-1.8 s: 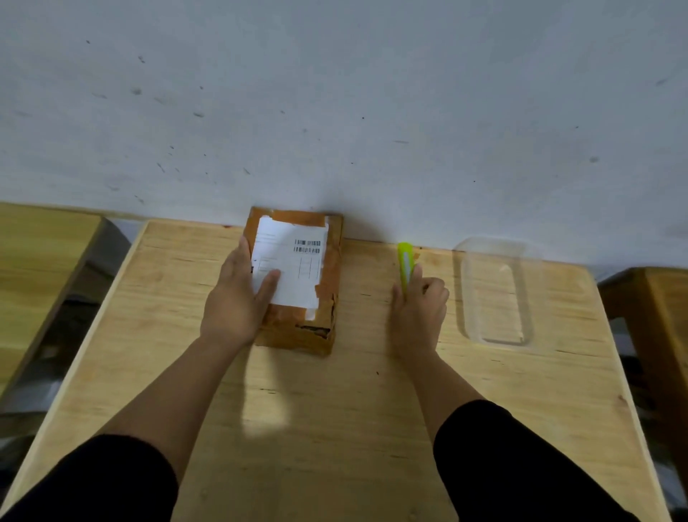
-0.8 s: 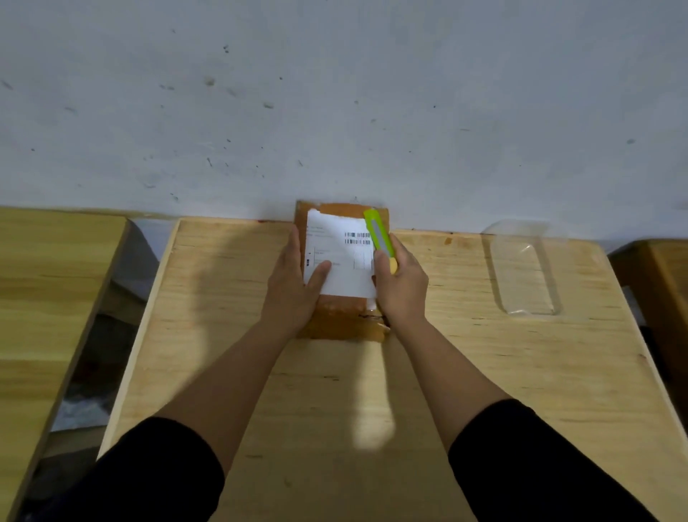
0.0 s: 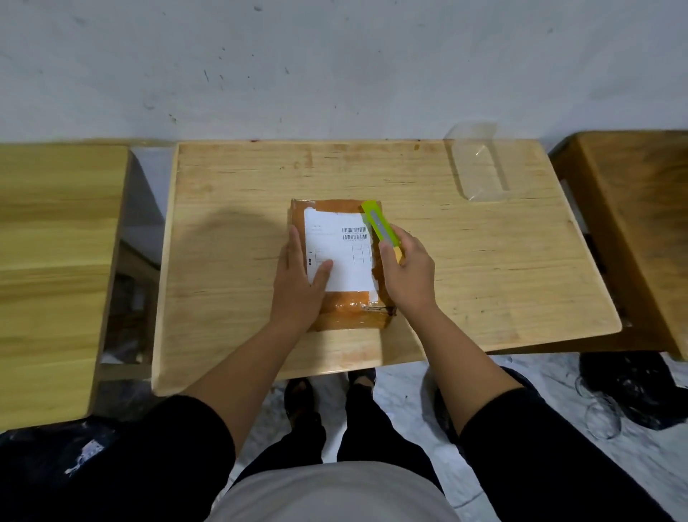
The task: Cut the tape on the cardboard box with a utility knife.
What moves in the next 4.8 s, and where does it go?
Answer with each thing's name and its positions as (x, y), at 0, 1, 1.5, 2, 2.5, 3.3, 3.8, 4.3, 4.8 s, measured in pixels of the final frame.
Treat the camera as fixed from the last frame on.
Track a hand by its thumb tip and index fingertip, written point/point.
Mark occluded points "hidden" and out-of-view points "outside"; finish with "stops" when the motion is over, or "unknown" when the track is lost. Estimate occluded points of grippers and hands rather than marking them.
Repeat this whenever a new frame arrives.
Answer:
green and yellow utility knife: (383, 229) (369, 228) (371, 185) (341, 176) (341, 175) (381, 174) (404, 171) (367, 284) (355, 292)
left hand: (327, 256)/(289, 224) (320, 244)/(288, 211) (318, 234)/(284, 206) (316, 234)/(285, 206) (323, 231)/(290, 203) (323, 230)/(287, 205) (318, 237)/(287, 207) (312, 264)/(291, 234) (311, 264)/(289, 235)
right hand: (387, 240)/(390, 223) (377, 233)/(371, 213) (381, 185)/(366, 176) (351, 172)/(331, 167) (350, 172)/(331, 168) (389, 171)/(369, 169) (420, 169)/(399, 161) (384, 281)/(357, 274) (376, 286)/(345, 283)

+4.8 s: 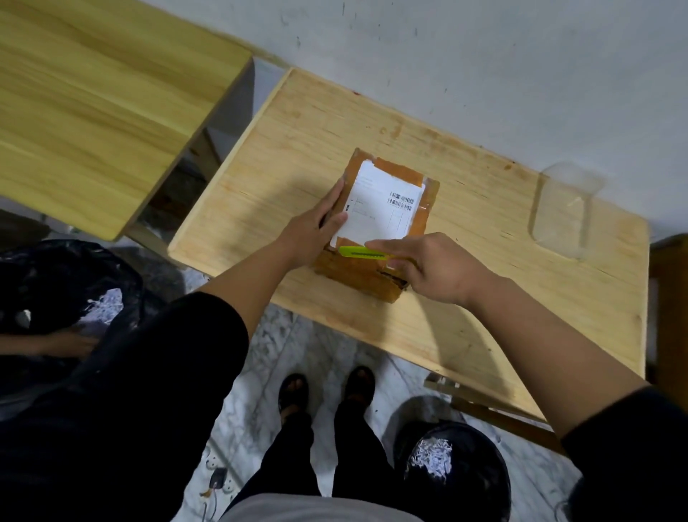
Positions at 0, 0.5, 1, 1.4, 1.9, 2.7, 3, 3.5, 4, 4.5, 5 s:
green and yellow utility knife: (371, 253) (383, 258) (400, 263) (428, 277) (474, 242) (448, 240) (444, 261) (440, 274) (471, 287) (424, 255) (421, 265)
left hand: (346, 211)/(341, 177) (347, 214)/(341, 178) (347, 214)/(342, 179) (349, 215)/(341, 179) (348, 207)/(343, 170) (364, 200)/(347, 160) stops
right hand: (394, 257)/(366, 240) (399, 262)/(375, 244) (412, 265)/(387, 248) (436, 279)/(411, 264) (468, 255)/(470, 236) (449, 251)/(452, 234) (452, 271)/(449, 255) (450, 283)/(445, 266) (478, 297)/(478, 279) (422, 268)/(428, 252) (419, 273)/(432, 246)

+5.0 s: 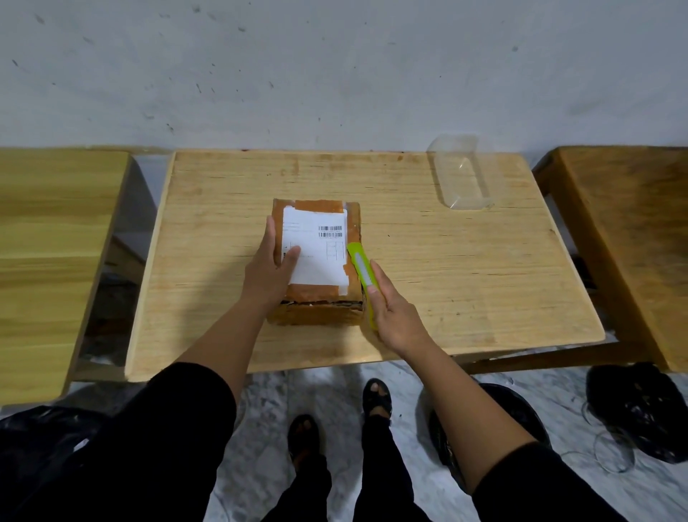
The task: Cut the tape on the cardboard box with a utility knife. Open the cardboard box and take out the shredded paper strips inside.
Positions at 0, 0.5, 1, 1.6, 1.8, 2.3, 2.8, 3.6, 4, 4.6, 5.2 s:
cardboard box with white label: (316, 259) (316, 258) (317, 260) (318, 259) (319, 256) (311, 255) (345, 256) (348, 248) (346, 242) stops
green and yellow utility knife: (365, 277) (359, 296) (404, 202) (394, 173) stops
left hand: (296, 244)/(267, 214) (296, 243)/(267, 213) (296, 243)/(267, 213) (300, 242)/(273, 216) (294, 255)/(252, 242) (307, 276)/(256, 287) (306, 245)/(290, 221) (327, 292)/(290, 250) (335, 278)/(301, 231) (330, 305)/(336, 228) (336, 299)/(329, 241)
right hand: (369, 282)/(370, 253) (362, 313)/(362, 275) (408, 209)/(412, 194) (387, 186)/(390, 178) (351, 191)/(340, 190) (349, 202)/(337, 197) (407, 266)/(408, 254) (402, 211)/(409, 188) (377, 216)/(388, 196) (358, 293)/(342, 228) (353, 281)/(337, 230)

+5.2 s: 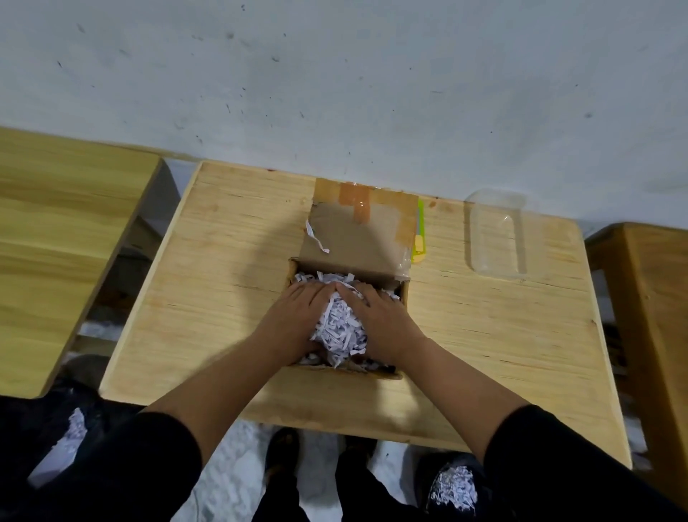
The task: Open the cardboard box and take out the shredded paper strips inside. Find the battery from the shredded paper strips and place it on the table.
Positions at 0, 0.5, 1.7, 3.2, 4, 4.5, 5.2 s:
bunch of white shredded paper strips: (341, 322) (340, 322) (356, 294) (509, 364) (508, 354) (504, 355) (492, 350)
left hand: (324, 354)/(330, 290) (320, 346)/(329, 291) (337, 318)/(347, 244) (494, 382)/(487, 318) (491, 345)/(485, 311) (465, 351)/(476, 322) (451, 350)/(462, 323)
right hand: (347, 339)/(340, 281) (365, 334)/(346, 291) (382, 306)/(361, 245) (523, 396)/(524, 322) (543, 349)/(530, 317) (542, 365)/(540, 350) (541, 358)/(535, 332)

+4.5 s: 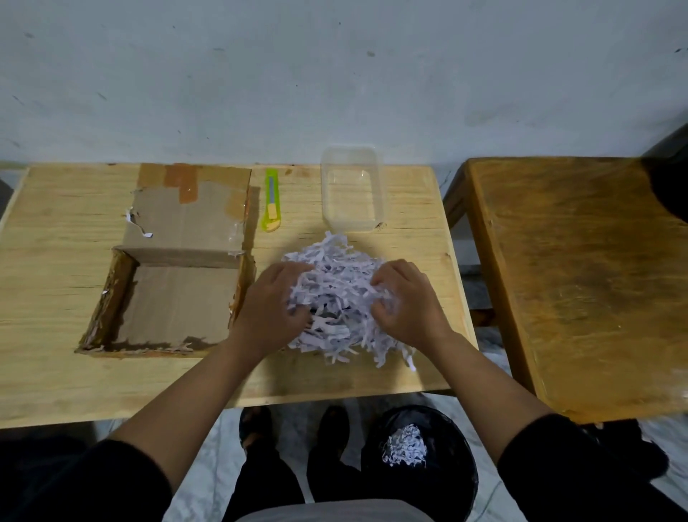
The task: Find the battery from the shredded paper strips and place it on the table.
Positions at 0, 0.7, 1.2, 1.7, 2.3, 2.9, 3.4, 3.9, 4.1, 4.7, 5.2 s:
bunch of white shredded paper strips: (341, 298) (334, 296) (332, 292) (337, 290) (337, 293) (338, 282) (337, 282) (338, 281) (338, 282) (336, 285) (336, 290)
green battery on cardboard backing: hidden (335, 321) (335, 321) (335, 321) (335, 321) (335, 321) (335, 322) (336, 315) (336, 315) (346, 289) (402, 237)
left hand: (299, 302)/(310, 272) (295, 304)/(303, 277) (314, 309)/(308, 291) (313, 298)/(318, 276) (329, 300)/(332, 288) (303, 279)/(313, 269) (314, 331)/(309, 306) (306, 299)/(309, 293) (311, 305)/(310, 296) (325, 326)/(307, 287) (325, 329)/(312, 300)
right hand: (372, 299)/(374, 286) (375, 293)/(370, 271) (365, 291)/(357, 279) (357, 297)/(346, 287) (351, 305)/(345, 293) (368, 275)/(361, 260) (358, 309)/(352, 301) (362, 328)/(356, 299) (359, 329)/(356, 300) (367, 303)/(376, 280) (414, 261)/(433, 247)

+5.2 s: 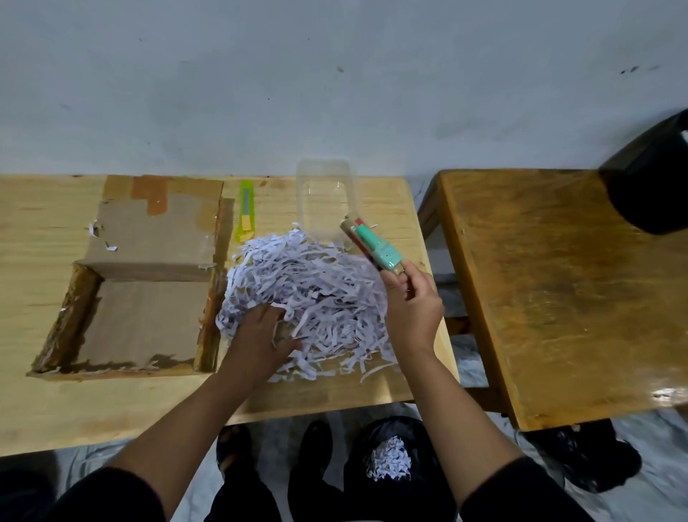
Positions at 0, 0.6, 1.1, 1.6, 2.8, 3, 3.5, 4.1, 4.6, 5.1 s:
bunch of white shredded paper strips: (312, 301) (316, 303) (320, 302) (315, 311) (322, 313) (320, 311) (321, 312) (319, 312) (320, 317) (323, 318)
green battery on cardboard backing: (374, 246) (384, 205) stops
green battery on cardboard backing: hidden hidden hidden hidden (334, 284) (328, 287) (329, 284) (356, 238) (403, 204) (403, 210)
left hand: (300, 341)/(287, 313) (297, 343)/(287, 315) (321, 294)/(315, 261) (268, 305)/(276, 280) (311, 292)/(305, 272) (310, 302)/(304, 275) (307, 297)/(299, 271) (320, 308)/(310, 279) (316, 317)/(312, 291) (317, 314)/(314, 289)
right hand: (387, 271)/(405, 256) (389, 217)/(398, 215) (333, 258)/(340, 245) (375, 279)/(363, 266) (339, 292)/(349, 270) (335, 299)/(341, 275) (351, 295)/(354, 271) (371, 262)/(383, 239) (406, 228)/(425, 223) (406, 229)/(417, 221)

